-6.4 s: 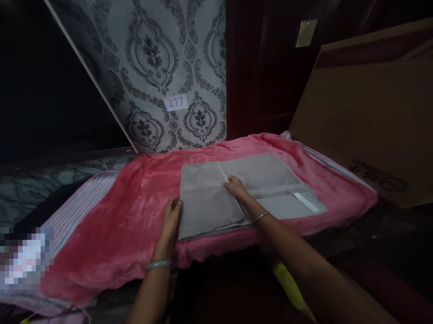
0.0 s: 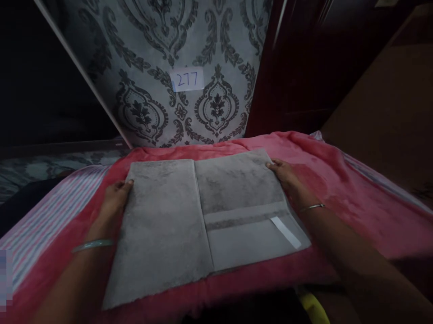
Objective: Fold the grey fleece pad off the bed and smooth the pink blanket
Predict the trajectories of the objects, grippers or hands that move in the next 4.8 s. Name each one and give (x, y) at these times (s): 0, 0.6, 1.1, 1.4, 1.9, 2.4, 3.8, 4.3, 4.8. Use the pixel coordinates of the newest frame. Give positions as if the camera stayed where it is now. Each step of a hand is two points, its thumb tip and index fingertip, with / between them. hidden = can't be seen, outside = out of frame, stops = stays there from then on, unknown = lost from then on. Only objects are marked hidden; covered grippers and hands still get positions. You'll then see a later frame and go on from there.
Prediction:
left hand: (133, 182)/(131, 187) (219, 222)/(216, 202) (218, 220)/(214, 200) (217, 221)/(214, 201) (218, 221)/(216, 201) (218, 220)/(216, 201) (251, 172)/(252, 162) (256, 162)/(256, 156) (220, 189)/(216, 175)
right hand: (263, 166)/(262, 165) (280, 211)/(275, 206) (290, 213)/(286, 208) (282, 210)/(283, 216) (282, 209)/(282, 211) (283, 203)/(282, 205) (266, 227)/(255, 208) (265, 228)/(254, 208) (256, 202)/(249, 187)

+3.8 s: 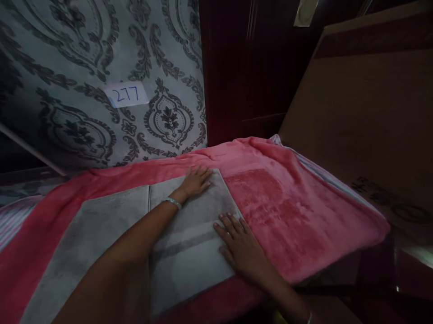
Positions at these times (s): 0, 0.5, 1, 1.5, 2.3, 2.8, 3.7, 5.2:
grey fleece pad: (149, 241) (149, 241) (149, 241) (149, 241) (149, 241) (149, 241) (155, 244) (114, 274)
left hand: (211, 186)/(213, 174) (218, 174)/(219, 167) (174, 211)/(173, 195) (165, 224)/(163, 208) (166, 225)/(160, 210) (165, 223)/(161, 208) (154, 219)/(156, 204) (62, 256)/(81, 249)
right hand: (223, 248)/(212, 226) (222, 249)/(212, 227) (211, 221)/(205, 205) (218, 198)/(219, 187) (189, 181)/(188, 174) (204, 193)/(202, 183) (237, 210)/(234, 196) (63, 281)/(79, 242)

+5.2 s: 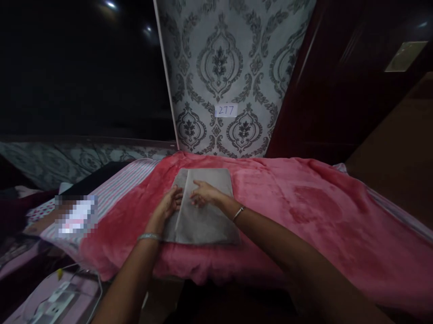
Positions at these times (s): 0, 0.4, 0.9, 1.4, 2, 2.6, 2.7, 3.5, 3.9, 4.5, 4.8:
grey fleece pad: (202, 207) (204, 206) (200, 206) (200, 204) (200, 203) (240, 215) stops
left hand: (180, 186)/(184, 188) (192, 196)/(192, 184) (178, 196)/(184, 184) (179, 194)/(175, 188) (185, 192)/(183, 186) (221, 199)/(218, 192) (219, 199)/(215, 190) (242, 218)/(237, 198) (227, 243)/(228, 218) (238, 183)/(240, 180) (236, 185)/(238, 180)
right hand: (189, 194)/(189, 182) (236, 191)/(233, 188) (239, 198)/(236, 195) (236, 199)/(234, 197) (221, 198)/(219, 195) (269, 214)/(266, 207) (273, 214)/(269, 206) (226, 187)/(222, 178) (226, 187)/(223, 178) (227, 211)/(223, 193) (228, 237)/(218, 217)

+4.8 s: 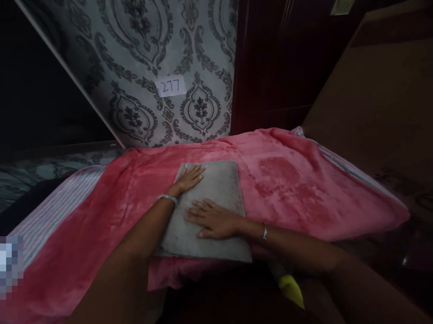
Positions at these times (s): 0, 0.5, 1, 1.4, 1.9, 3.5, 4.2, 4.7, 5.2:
grey fleece pad: (208, 209) (208, 209) (208, 209) (208, 209) (208, 209) (218, 194) (208, 207) (205, 197) (202, 200)
left hand: (202, 176)/(204, 169) (228, 170)/(234, 170) (229, 176)/(234, 173) (216, 185)/(217, 172) (205, 231)/(199, 208) (172, 214)/(176, 204) (182, 209)/(182, 207) unknown
right hand: (196, 239)/(184, 220) (216, 192)/(209, 185) (224, 250)/(206, 232) (218, 192)/(206, 184) (187, 185)/(183, 176) (198, 154)/(187, 138) (232, 194)/(227, 176) (237, 182)/(230, 176) (230, 192)/(226, 189)

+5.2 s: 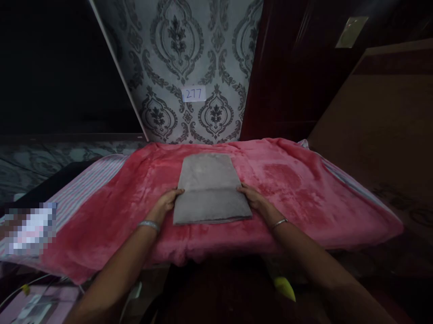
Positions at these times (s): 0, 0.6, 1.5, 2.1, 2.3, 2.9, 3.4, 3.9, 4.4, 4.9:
right hand: (236, 186)/(232, 184) (236, 190)/(232, 184) (213, 228)/(197, 216) (218, 201)/(208, 189) (225, 227)/(210, 211) (186, 204)/(177, 193) (185, 246)/(172, 230) (213, 220)/(207, 203) (230, 181)/(226, 171) (220, 171)/(218, 162)

